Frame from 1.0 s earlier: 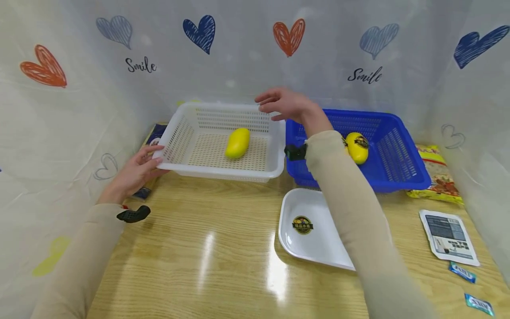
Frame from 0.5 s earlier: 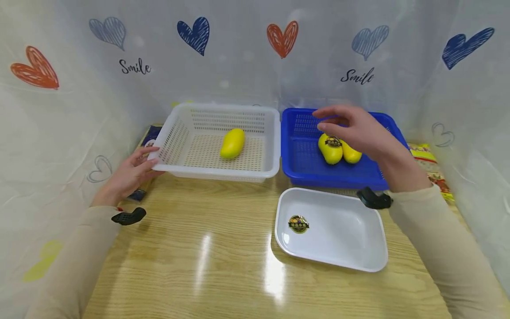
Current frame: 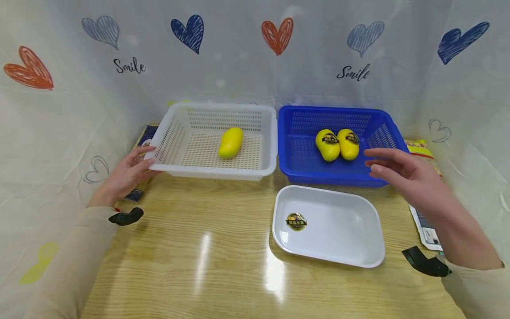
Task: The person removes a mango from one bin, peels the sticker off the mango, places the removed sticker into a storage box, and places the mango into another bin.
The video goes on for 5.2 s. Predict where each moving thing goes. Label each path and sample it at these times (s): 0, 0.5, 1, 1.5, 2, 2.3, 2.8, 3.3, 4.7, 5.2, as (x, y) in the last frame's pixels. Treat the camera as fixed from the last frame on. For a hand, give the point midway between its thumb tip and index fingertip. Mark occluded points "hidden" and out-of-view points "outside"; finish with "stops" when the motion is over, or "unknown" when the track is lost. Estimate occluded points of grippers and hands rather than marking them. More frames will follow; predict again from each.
left hand: (152, 155) (152, 154) (144, 144) (156, 130) (210, 125) (250, 129) (293, 136) (309, 131) (328, 141) (333, 146)
right hand: (368, 161) (383, 188) (389, 198) (415, 170) (407, 165) stops

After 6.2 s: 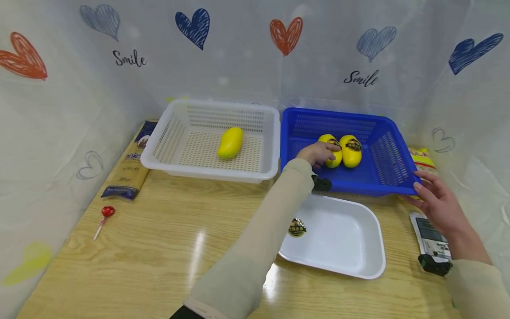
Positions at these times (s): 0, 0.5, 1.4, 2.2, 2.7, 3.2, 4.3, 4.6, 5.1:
yellow mango: (330, 151) (324, 151) (325, 154) (318, 157) (322, 147) (292, 165) (229, 220) (232, 217) (235, 214)
black and gold sticker: (334, 144) (330, 144) (328, 146) (324, 151) (327, 142) (292, 163) (231, 217) (235, 214) (235, 209)
left hand: (336, 154) (330, 150) (332, 146) (327, 151) (334, 144) (306, 161) (241, 216) (241, 211) (242, 207)

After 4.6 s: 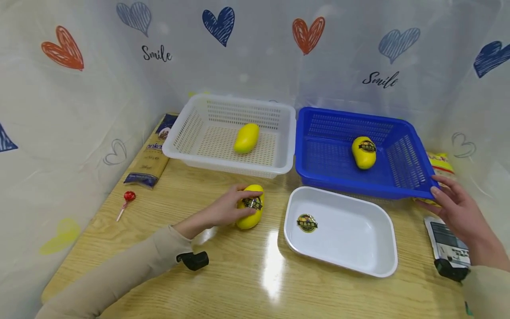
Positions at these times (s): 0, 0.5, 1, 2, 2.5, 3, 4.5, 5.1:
right hand: (430, 183) (431, 182) (431, 181) (431, 180) (365, 164) (267, 190) (260, 198) (256, 199)

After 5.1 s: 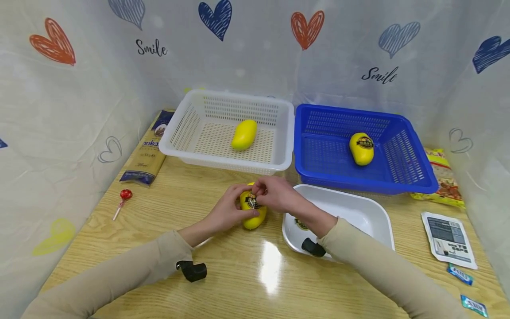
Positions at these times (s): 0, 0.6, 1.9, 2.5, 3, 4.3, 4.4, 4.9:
black and gold sticker: (253, 201) (254, 200) (309, 214) (330, 211) (330, 222) stops
right hand: (255, 197) (256, 198) (308, 209) (328, 210) (326, 219) (332, 222) (333, 222) (330, 224)

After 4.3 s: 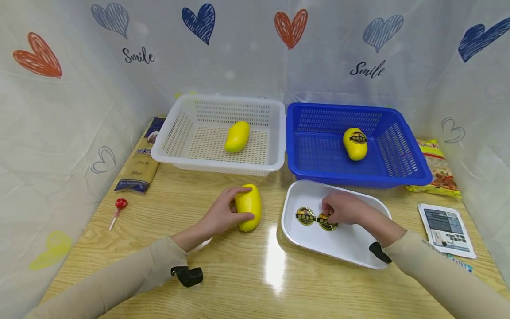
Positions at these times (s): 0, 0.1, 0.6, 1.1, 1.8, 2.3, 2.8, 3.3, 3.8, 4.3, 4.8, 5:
yellow mango: (248, 207) (248, 207) (248, 208) (247, 208) (246, 202) (246, 202) (247, 202) (246, 203) (246, 202) (240, 203) (234, 203) (233, 203)
left hand: (251, 202) (250, 202) (251, 202) (250, 202) (247, 195) (247, 196) (243, 193) (207, 159) (162, 135) (158, 137) stops
right hand: (328, 219) (329, 219) (325, 221) (323, 219) (318, 192) (305, 191) (288, 193) (261, 193) (243, 195) (231, 198) (222, 199) (221, 199)

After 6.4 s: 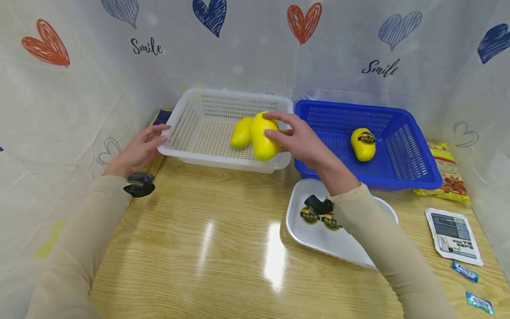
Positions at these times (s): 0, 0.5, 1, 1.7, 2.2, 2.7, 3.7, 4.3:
yellow mango: (265, 136) (261, 123) (259, 122) (252, 134) (249, 138) stops
left hand: (166, 132) (166, 132) (166, 132) (166, 132) (166, 132) (167, 131) (166, 131) (162, 121)
right hand: (261, 125) (257, 111) (256, 111) (247, 122) (244, 129) (259, 108) (428, 154) (429, 161)

